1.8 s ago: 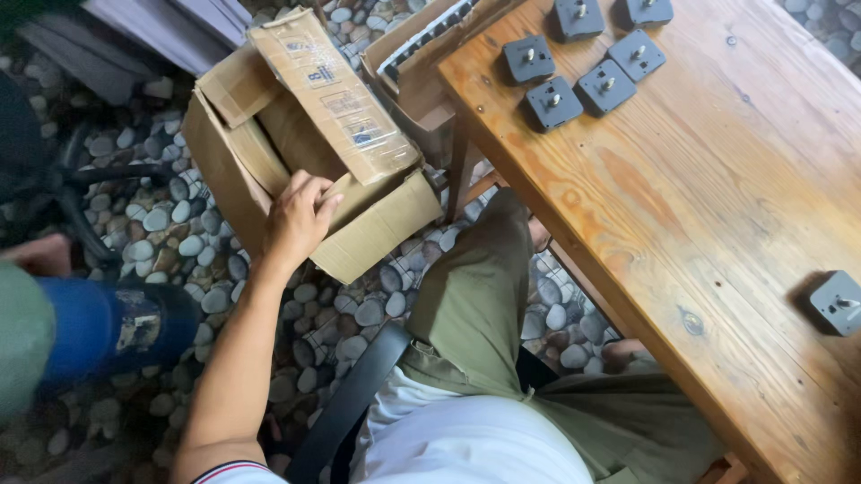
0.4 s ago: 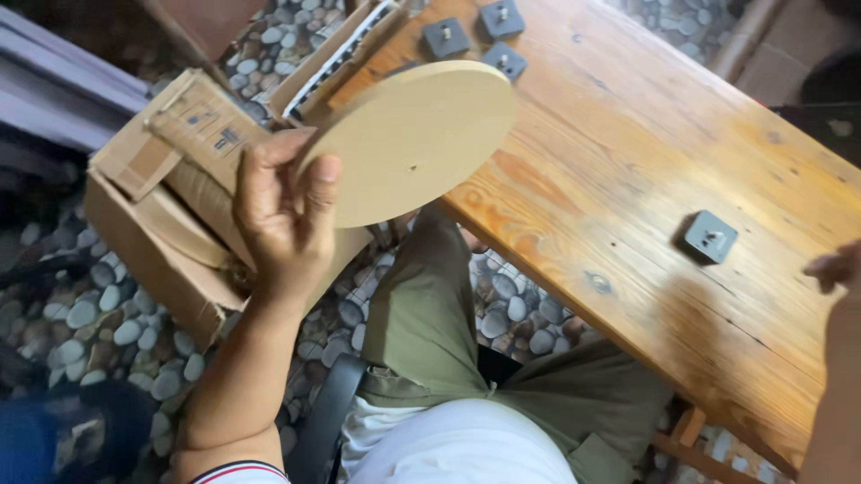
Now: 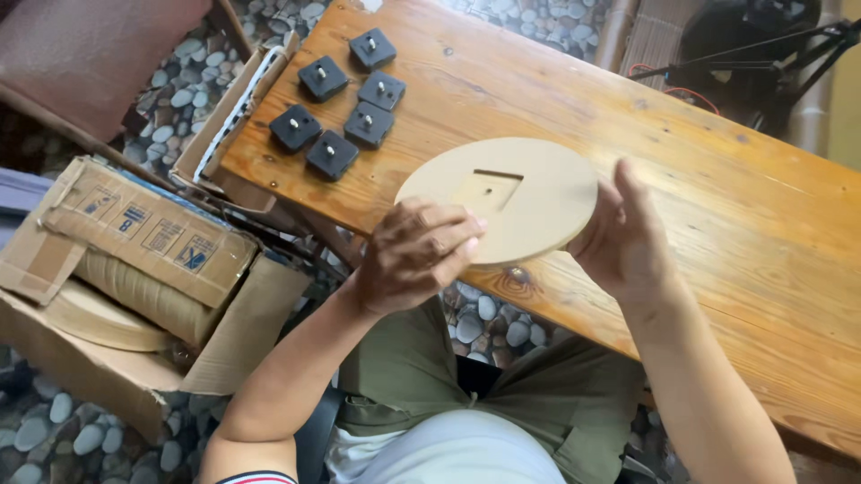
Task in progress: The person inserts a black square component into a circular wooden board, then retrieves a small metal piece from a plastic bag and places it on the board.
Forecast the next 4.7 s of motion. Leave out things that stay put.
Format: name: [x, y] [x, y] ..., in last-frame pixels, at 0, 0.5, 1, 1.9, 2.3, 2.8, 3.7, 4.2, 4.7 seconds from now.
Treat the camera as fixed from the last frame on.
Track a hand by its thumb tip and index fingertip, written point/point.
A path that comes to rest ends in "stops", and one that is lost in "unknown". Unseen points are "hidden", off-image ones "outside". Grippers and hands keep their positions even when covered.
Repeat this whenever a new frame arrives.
round wooden board with square recess: [495, 199] [524, 177] [518, 133] [588, 106] [589, 115] [593, 122] [652, 157] [581, 96] [590, 107]
black square clock movement: [596, 210] [596, 210] [596, 210] [670, 185] [665, 155] [667, 147] [801, 158] [654, 139] [632, 117]
left hand: [476, 261]/[481, 251] [423, 162]/[453, 156] [482, 134]/[480, 129] [547, 122]/[544, 106] [549, 135]/[547, 114] [553, 140]/[551, 118] [604, 178]/[638, 177] [539, 120]/[537, 110] [560, 116]/[557, 105]
right hand: [626, 181]/[566, 174] [608, 198]/[590, 165] [657, 214]/[678, 165] [693, 197]/[683, 167] [712, 164]/[682, 162] [697, 149]/[688, 130] [802, 157]/[807, 133] [688, 144]/[678, 119] [656, 116]/[643, 103]

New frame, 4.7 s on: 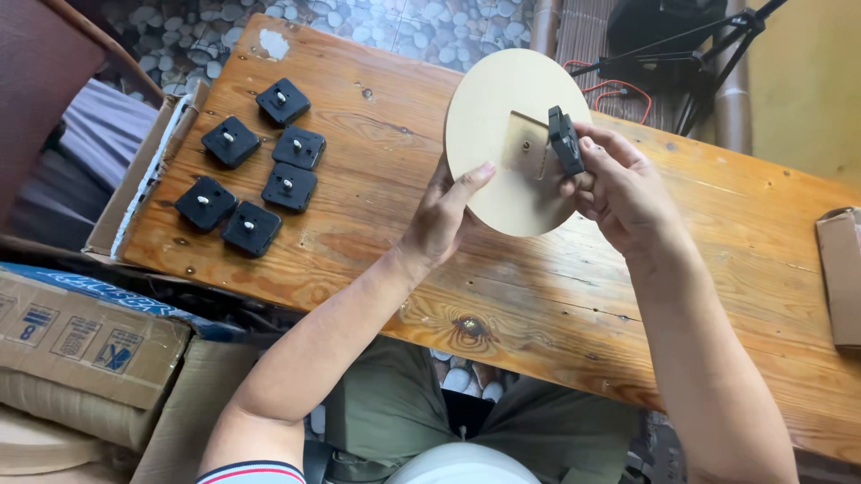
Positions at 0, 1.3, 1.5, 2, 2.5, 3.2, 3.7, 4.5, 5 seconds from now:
round wooden board with square recess: [518, 142] [498, 150] [500, 150] [493, 148] [509, 148] [530, 150] [550, 186] [549, 206] [550, 201]
black square clock movement: [565, 141] [524, 142] [524, 144] [519, 141] [527, 146] [536, 154] [555, 187] [545, 213] [549, 213]
left hand: [489, 155]/[485, 141] [475, 145]/[485, 122] [473, 148]/[486, 118] [471, 141]/[483, 127] [478, 148]/[486, 133] [474, 168]/[480, 146] [496, 178]/[500, 161] [525, 202]/[486, 177] [530, 200]/[485, 173]
right hand: [588, 141]/[575, 126] [548, 134]/[540, 120] [544, 138]/[533, 127] [543, 138]/[540, 112] [533, 186]/[547, 122] [590, 167]/[654, 118] [588, 188]/[627, 149] [570, 229]/[632, 160] [571, 231]/[633, 159]

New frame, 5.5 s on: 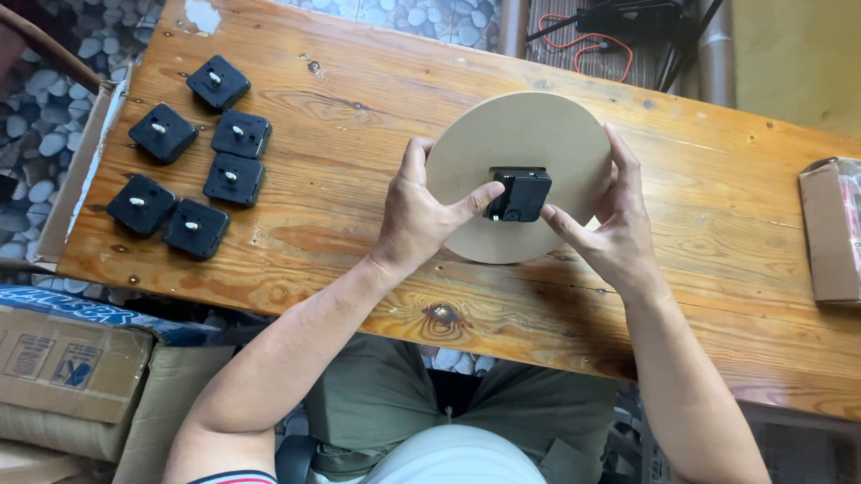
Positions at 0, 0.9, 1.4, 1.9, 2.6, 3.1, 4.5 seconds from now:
round wooden board with square recess: [518, 177] [509, 184] [503, 174] [511, 151] [515, 174] [514, 163] [514, 151]
black square clock movement: [518, 194] [517, 196] [532, 181] [619, 151] [592, 163] [568, 168] [534, 175]
left hand: [497, 188]/[451, 155] [465, 155]/[456, 161] [452, 150]/[450, 160] [452, 154]/[445, 129] [478, 189]/[485, 170] [484, 193]/[494, 168] [493, 204]/[511, 150]
right hand: [545, 209]/[612, 123] [546, 223]/[599, 134] [528, 211]/[554, 149] [652, 170]/[622, 150] [595, 188]/[607, 143] [576, 194]/[575, 157] [530, 200]/[552, 154]

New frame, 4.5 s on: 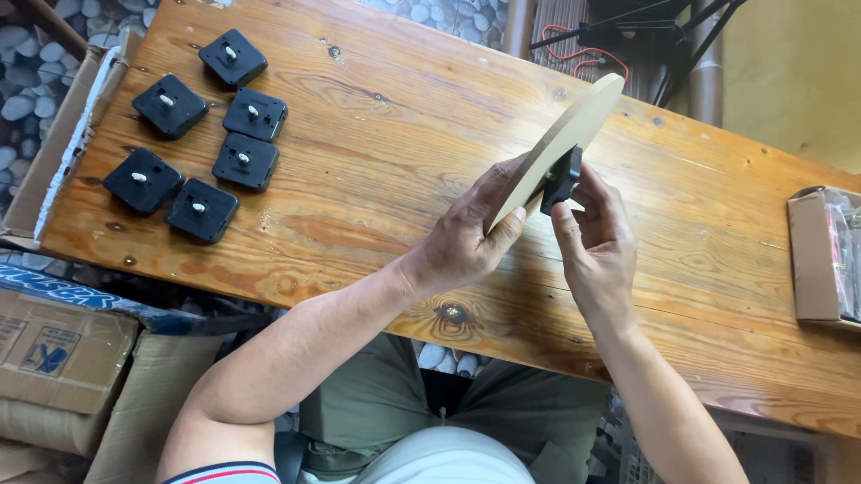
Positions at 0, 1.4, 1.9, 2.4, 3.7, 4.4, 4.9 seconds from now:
round wooden board with square recess: [553, 155] [573, 171] [578, 173] [580, 176] [543, 185] [538, 176] [539, 175]
black square clock movement: [561, 180] hidden hidden hidden [549, 199] [556, 190] [559, 189]
left hand: [525, 207]/[550, 153] [524, 232]/[557, 175] [528, 239]/[565, 177] [531, 242]/[569, 182] [498, 206]/[522, 153] [476, 194]/[491, 158] [479, 195]/[490, 159]
right hand: [555, 206]/[580, 161] [543, 213]/[587, 171] [547, 217]/[579, 182] [547, 218]/[577, 185] [533, 227]/[591, 171] [533, 225]/[600, 168] [539, 219]/[595, 166]

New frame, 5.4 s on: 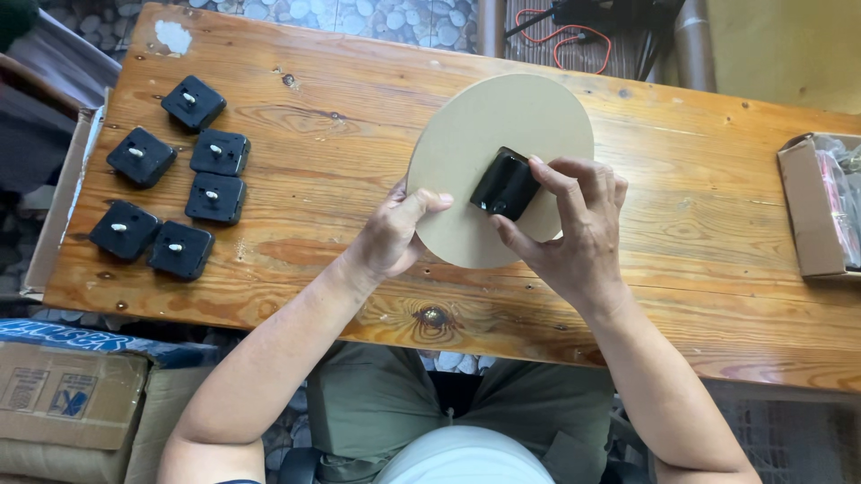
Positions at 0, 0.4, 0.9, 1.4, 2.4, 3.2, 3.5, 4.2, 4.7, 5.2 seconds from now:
round wooden board with square recess: [499, 171] [497, 147] [500, 168] [505, 171] [493, 183] [488, 183] [487, 164] [490, 140] [497, 140] [497, 140]
black square clock movement: [506, 186] [502, 165] [501, 185] [504, 190] [499, 198] [506, 202] [546, 166] [506, 163] stops
left hand: [450, 199]/[455, 162] [437, 184]/[444, 145] [473, 203]/[442, 150] [479, 202]/[438, 159] [454, 163]/[461, 162] [453, 162]/[458, 161] [440, 157]/[445, 155] [438, 185]/[438, 179] [426, 167]/[436, 153] [431, 168]/[432, 139]
right hand: [497, 217]/[531, 158] [532, 200]/[608, 130] [523, 209]/[616, 126] [530, 209]/[619, 131] [504, 218]/[504, 173] [509, 221]/[511, 175] [533, 202]/[580, 136] [484, 196]/[546, 135] [472, 194]/[544, 128] [478, 194]/[541, 139]

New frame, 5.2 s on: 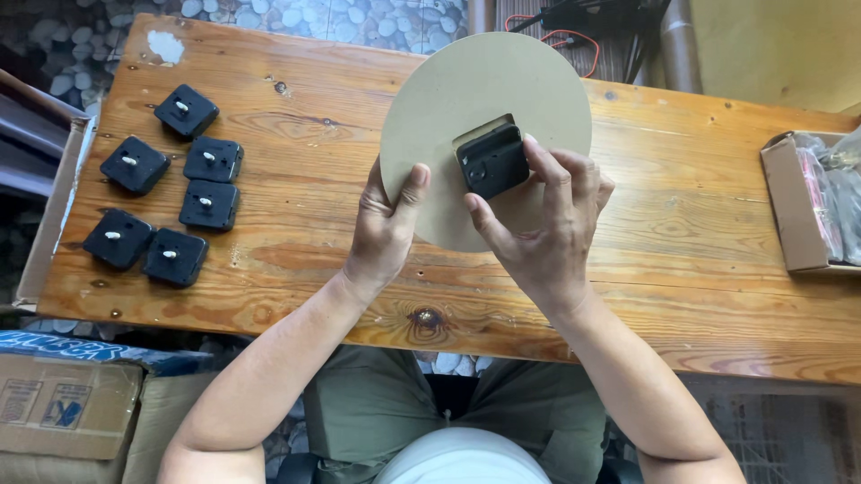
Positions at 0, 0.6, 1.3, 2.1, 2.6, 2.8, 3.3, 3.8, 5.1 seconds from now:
round wooden board with square recess: [486, 142] [486, 146] [470, 199] [490, 244] [487, 244] [483, 244] [489, 238] [509, 228] [518, 235]
black square clock movement: [494, 160] [495, 162] [531, 204] [508, 251] [501, 254] [496, 254] [499, 244] [509, 236] [512, 250]
left hand: [422, 171]/[423, 143] [428, 177]/[429, 152] [422, 155]/[436, 158] [495, 177]/[481, 195] [503, 179]/[473, 187] [499, 180]/[472, 188] [505, 167]/[473, 183] [496, 222]/[432, 159] [494, 239]/[449, 207]
right hand: [469, 196]/[527, 141] [470, 197]/[525, 145] [539, 219]/[534, 168] [531, 268]/[501, 224] [521, 276]/[490, 228] [517, 279]/[501, 216] [511, 253]/[572, 160] [517, 247]/[601, 167] [529, 260]/[558, 225]

